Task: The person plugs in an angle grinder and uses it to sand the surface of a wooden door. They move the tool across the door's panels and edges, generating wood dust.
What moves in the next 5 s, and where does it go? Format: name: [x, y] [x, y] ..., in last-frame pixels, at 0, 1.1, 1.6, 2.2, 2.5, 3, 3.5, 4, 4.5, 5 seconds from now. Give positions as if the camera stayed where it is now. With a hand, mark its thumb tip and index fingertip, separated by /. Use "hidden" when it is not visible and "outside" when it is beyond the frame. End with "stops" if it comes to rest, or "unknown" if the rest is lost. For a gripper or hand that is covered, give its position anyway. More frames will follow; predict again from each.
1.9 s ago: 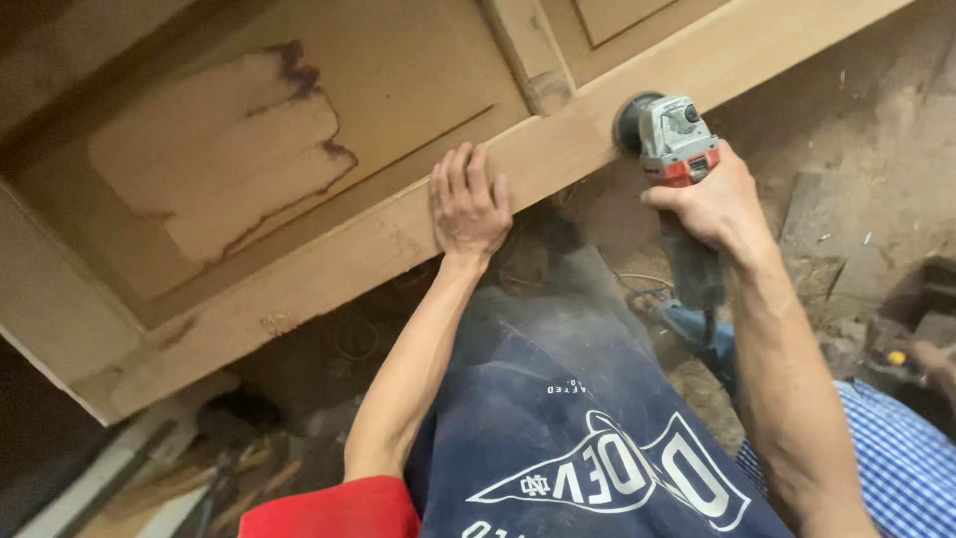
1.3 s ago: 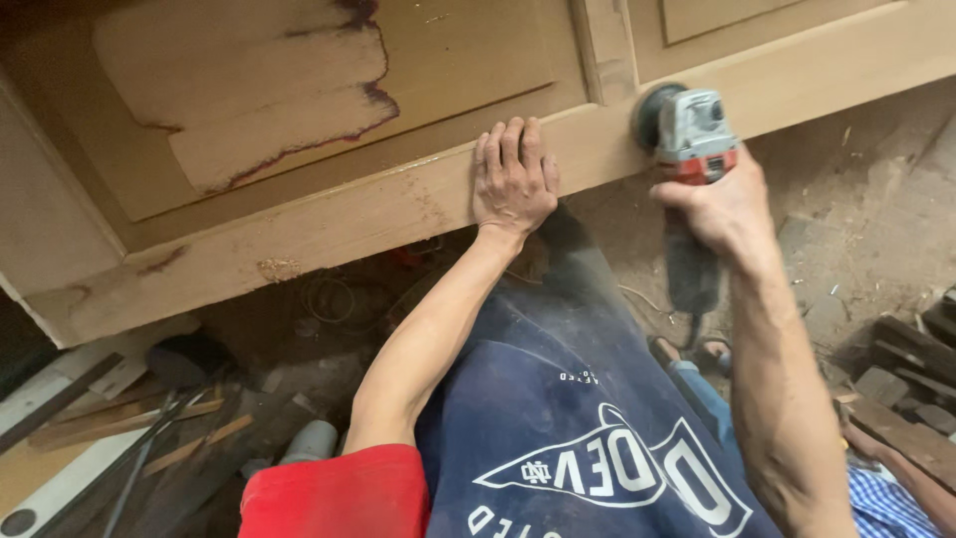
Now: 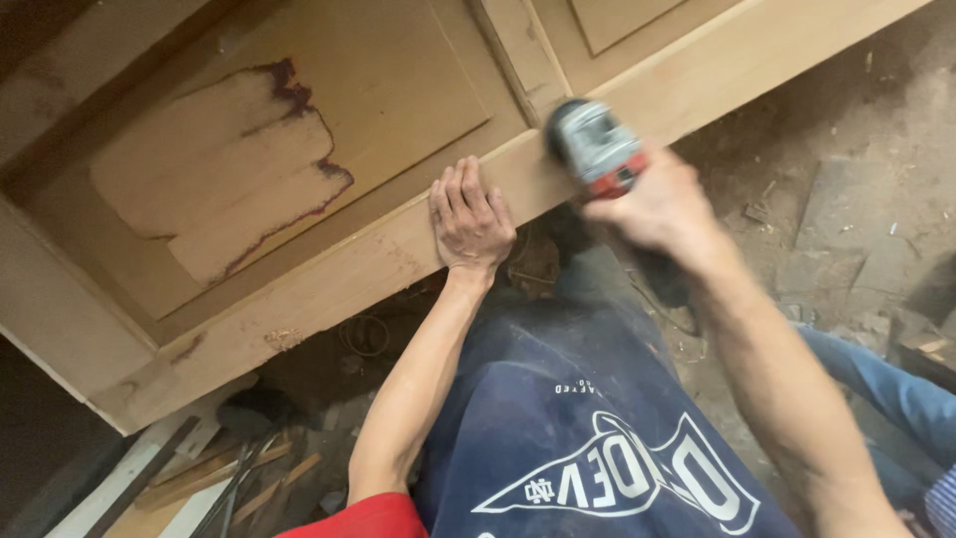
grey and red angle grinder: [624, 191] [707, 131] [370, 308] [441, 278] [564, 210] [520, 231] [400, 405] [399, 489] [398, 453] [406, 390]
left hand: [495, 190]/[469, 157] [625, 182]/[615, 157] [369, 308]/[369, 280] [444, 249]/[447, 237] [598, 177]/[590, 172] [527, 312]/[497, 294] [426, 432]/[396, 409] [400, 493]/[395, 471] [403, 456]/[396, 439] [405, 391]/[404, 380]
right hand: [589, 214]/[624, 157] [678, 148]/[695, 98] [391, 329]/[403, 320] [436, 283]/[444, 252] [553, 220]/[559, 187] [579, 185]/[542, 190] [405, 394]/[379, 366] [393, 442]/[394, 420] [420, 340]/[420, 332] [419, 281]/[418, 274]

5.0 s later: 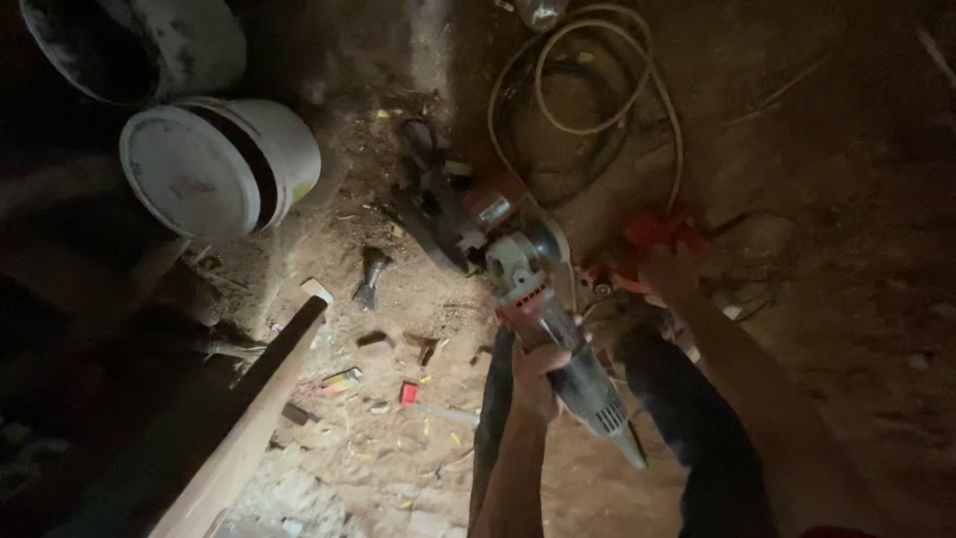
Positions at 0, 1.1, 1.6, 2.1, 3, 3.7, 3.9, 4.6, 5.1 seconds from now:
grey and red angle grinder: [550, 329] [573, 503] hidden hidden hidden outside hidden hidden hidden
red electric blower: [657, 247] [531, 122] [531, 122] [531, 122] hidden hidden hidden hidden hidden
left hand: [567, 355]/[569, 322] outside/[567, 458] unknown
right hand: [653, 286]/[661, 283] outside/[608, 485] unknown

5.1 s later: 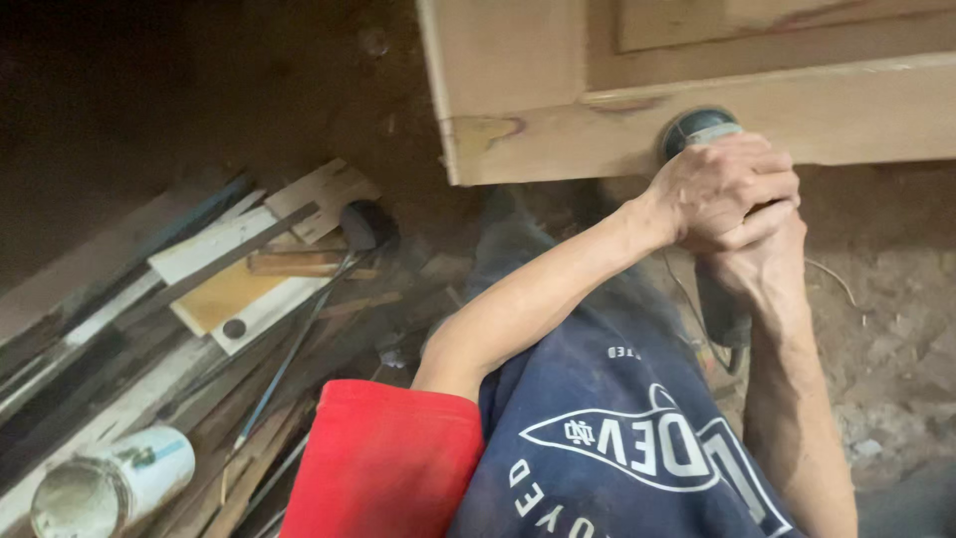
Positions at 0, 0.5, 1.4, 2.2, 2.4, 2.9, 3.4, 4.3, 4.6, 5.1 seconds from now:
grey and red angle grinder: [717, 217] [508, 211] [529, 189] [637, 196] [536, 196] [503, 189] [490, 187] [506, 205] [519, 201] [570, 218]
left hand: [784, 214]/[780, 202] [527, 202]/[527, 196] [560, 180]/[558, 170] [693, 193]/[689, 179] [562, 183]/[560, 175] [528, 168]/[528, 166] [505, 173]/[504, 170] [528, 188]/[527, 183] [546, 185]/[544, 181] [460, 149]/[462, 144]
right hand: [698, 227]/[725, 189] [512, 220]/[525, 196] [524, 200]/[548, 171] [627, 218]/[656, 175] [544, 209]/[563, 183] [500, 196]/[515, 160] [493, 204]/[508, 168] [506, 216]/[527, 186] [521, 214]/[542, 181] [533, 215]/[590, 193]

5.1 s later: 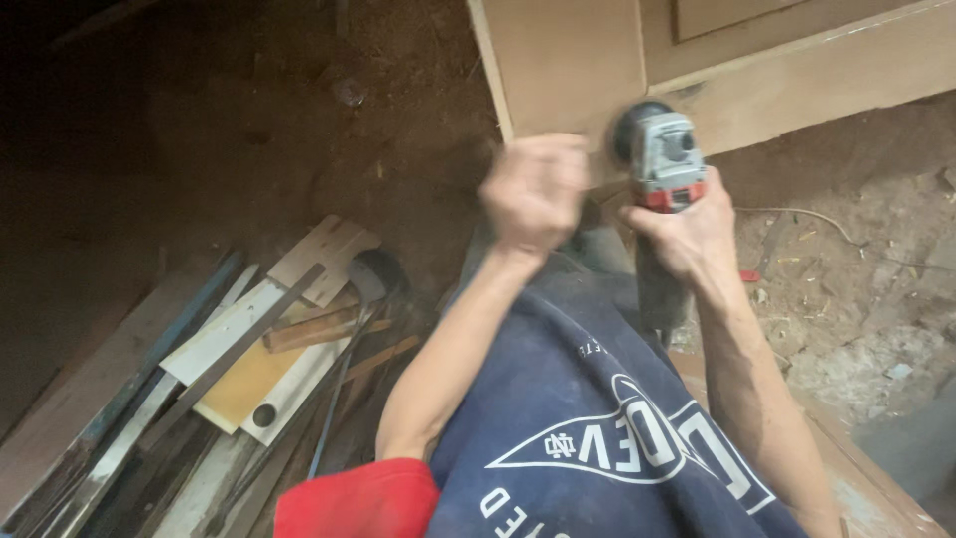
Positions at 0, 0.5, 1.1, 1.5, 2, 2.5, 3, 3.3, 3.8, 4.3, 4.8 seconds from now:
grey and red angle grinder: [665, 206] [572, 204] [568, 214] [580, 261] [590, 248] [578, 235] [764, 171] [757, 180] [572, 191] [579, 200] [704, 178]
left hand: [568, 158]/[569, 153] [446, 180]/[450, 169] [446, 181]/[451, 169] [637, 283]/[640, 262] [649, 264]/[644, 242] [630, 235]/[625, 221] [870, 153]/[849, 141] [865, 165]/[851, 149] [423, 200]/[429, 190] [425, 192]/[433, 183] [483, 153]/[490, 146]
right hand: [628, 212]/[676, 179] [539, 216]/[581, 178] [534, 234]/[576, 188] [578, 260]/[592, 216] [585, 255]/[592, 219] [574, 246]/[587, 211] [743, 174]/[779, 124] [736, 177]/[761, 130] [543, 210]/[583, 160] [536, 218]/[578, 170] [667, 184]/[710, 145]

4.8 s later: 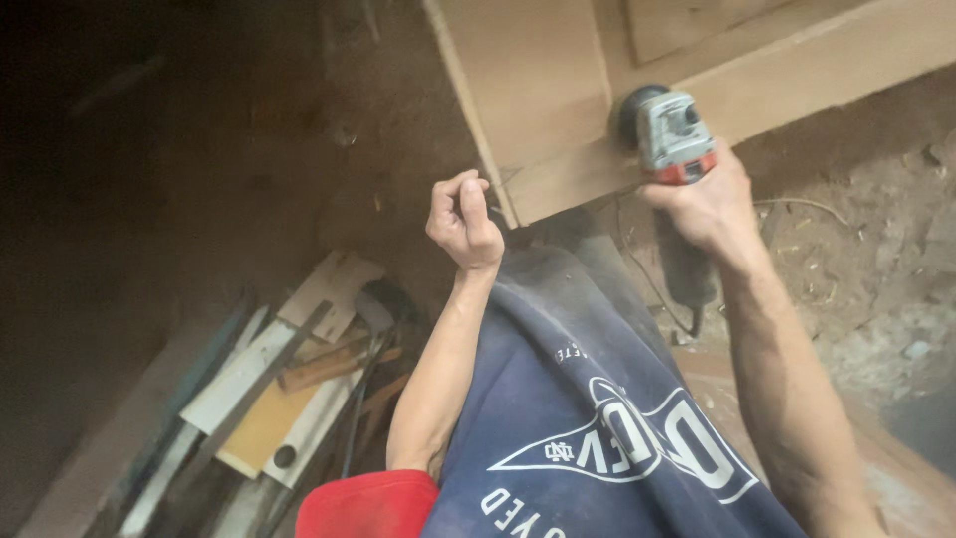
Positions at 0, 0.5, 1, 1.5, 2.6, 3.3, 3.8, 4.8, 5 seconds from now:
grey and red angle grinder: [678, 182] [673, 178] outside outside outside outside outside outside outside
left hand: [468, 182]/[473, 175] [572, 162]/[575, 157] [835, 87]/[840, 23] [837, 55]/[839, 3] [918, 24]/outside outside outside [478, 128]/[483, 146] [477, 128]/[483, 144]
right hand: [644, 192]/[680, 151] [653, 188]/[689, 155] outside outside outside outside outside outside outside

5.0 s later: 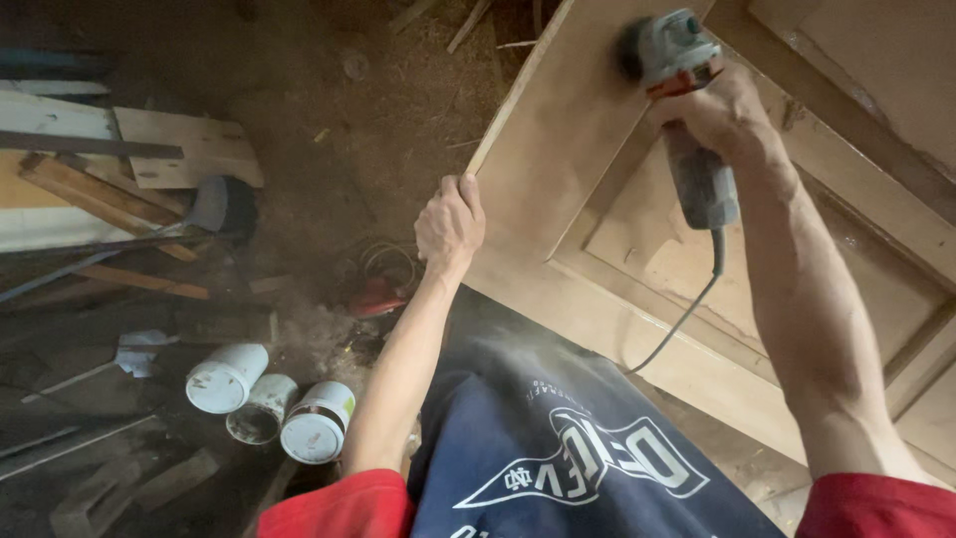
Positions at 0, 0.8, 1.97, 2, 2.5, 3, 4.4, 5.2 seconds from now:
grey and red angle grinder: [690, 105] [531, 221] outside outside outside outside outside outside
left hand: [470, 178]/[460, 191] [419, 205]/[408, 185] [569, 80]/[526, 56] [568, 81]/[526, 57] [604, 31]/outside [614, 23]/[563, 1] [602, 20]/[563, 3] [616, 22]/[565, 7]
right hand: [649, 114]/[653, 93] [518, 238]/[525, 190] outside outside outside outside outside outside

